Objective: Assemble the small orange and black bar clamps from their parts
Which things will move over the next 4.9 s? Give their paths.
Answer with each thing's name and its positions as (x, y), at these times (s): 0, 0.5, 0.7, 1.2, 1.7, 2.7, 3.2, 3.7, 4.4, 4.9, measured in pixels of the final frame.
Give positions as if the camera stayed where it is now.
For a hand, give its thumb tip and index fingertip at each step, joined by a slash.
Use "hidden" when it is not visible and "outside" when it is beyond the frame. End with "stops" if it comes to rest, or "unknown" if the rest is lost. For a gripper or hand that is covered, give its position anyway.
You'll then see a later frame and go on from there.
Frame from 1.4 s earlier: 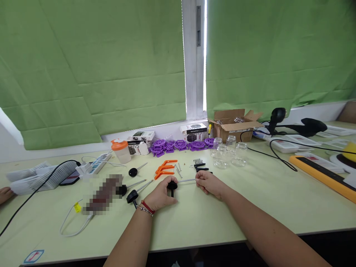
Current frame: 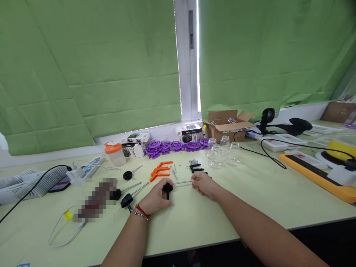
black clamp head with metal bar: (171, 187) (171, 187) (171, 187) (171, 187) (171, 187) (158, 184) (138, 196) (137, 196) (134, 196) (134, 196)
left hand: (170, 204)/(173, 186) (170, 204)/(173, 186) (171, 205)/(173, 186) (171, 205)/(173, 186) (171, 204)/(173, 187) (160, 201)/(161, 184) (140, 212)/(140, 199) (143, 212)/(140, 196) (135, 175)/(133, 173) (138, 173)/(136, 178)

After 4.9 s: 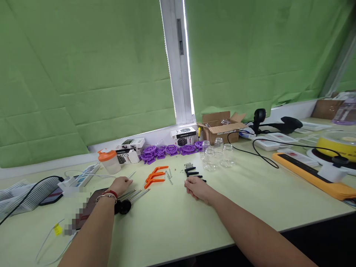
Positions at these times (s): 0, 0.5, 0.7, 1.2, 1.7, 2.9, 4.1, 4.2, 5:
black clamp head with metal bar: (128, 179) (155, 170) (156, 173) (154, 173) (153, 174) (165, 189) stops
left hand: (133, 180)/(130, 185) (152, 170)/(149, 169) (153, 175)/(153, 173) (149, 173)/(152, 173) (154, 178)/(153, 173) (164, 183)/(166, 185) stops
right hand: (185, 183)/(187, 187) (184, 181)/(184, 184) (181, 172)/(178, 172) (177, 170)/(177, 174) (177, 164)/(176, 166) (186, 183)/(186, 182) (185, 183)/(186, 184) (185, 183)/(186, 185) (185, 181)/(186, 187)

